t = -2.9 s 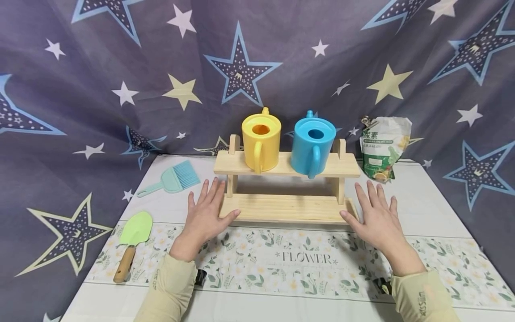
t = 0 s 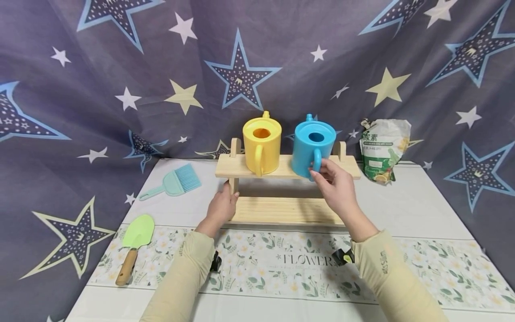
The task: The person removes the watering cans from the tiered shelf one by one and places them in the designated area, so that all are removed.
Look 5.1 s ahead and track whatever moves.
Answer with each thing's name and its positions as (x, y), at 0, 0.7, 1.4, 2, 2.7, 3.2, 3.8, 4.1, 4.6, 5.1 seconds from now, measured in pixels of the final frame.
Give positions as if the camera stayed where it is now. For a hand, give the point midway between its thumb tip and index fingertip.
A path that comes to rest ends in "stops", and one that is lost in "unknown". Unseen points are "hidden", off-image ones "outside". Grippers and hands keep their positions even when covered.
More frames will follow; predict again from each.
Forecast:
blue watering can: (313, 149) (327, 153) (354, 159) (388, 169) (397, 184) (386, 195) (382, 201) stops
right hand: (306, 167) (323, 173) (354, 181) (388, 192) (397, 205) (388, 211) (385, 217) (385, 222) (387, 219) (392, 202)

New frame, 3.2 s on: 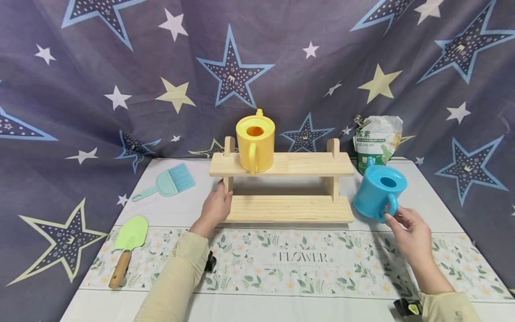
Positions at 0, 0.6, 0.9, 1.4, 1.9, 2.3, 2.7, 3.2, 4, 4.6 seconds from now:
blue watering can: (378, 191) (375, 198) stops
right hand: (381, 207) (378, 213) (378, 218) (380, 215) (385, 198) (356, 187) (330, 180) (304, 174) (261, 170) (246, 165)

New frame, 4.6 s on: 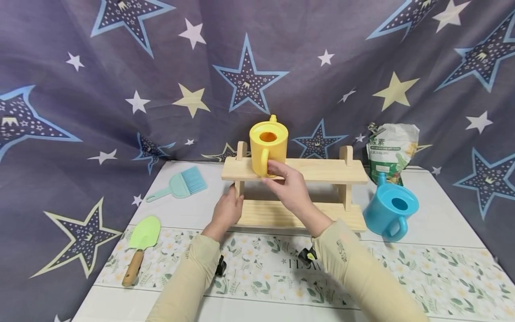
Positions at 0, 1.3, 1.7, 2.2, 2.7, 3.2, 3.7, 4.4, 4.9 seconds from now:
yellow watering can: (268, 148) (290, 158) (311, 162) (353, 169) (390, 174) (430, 178) (458, 182) (448, 201) (436, 211)
right hand: (258, 169) (292, 176) (315, 180) (359, 189) (402, 197) (445, 201) (473, 204) (462, 222) (448, 228)

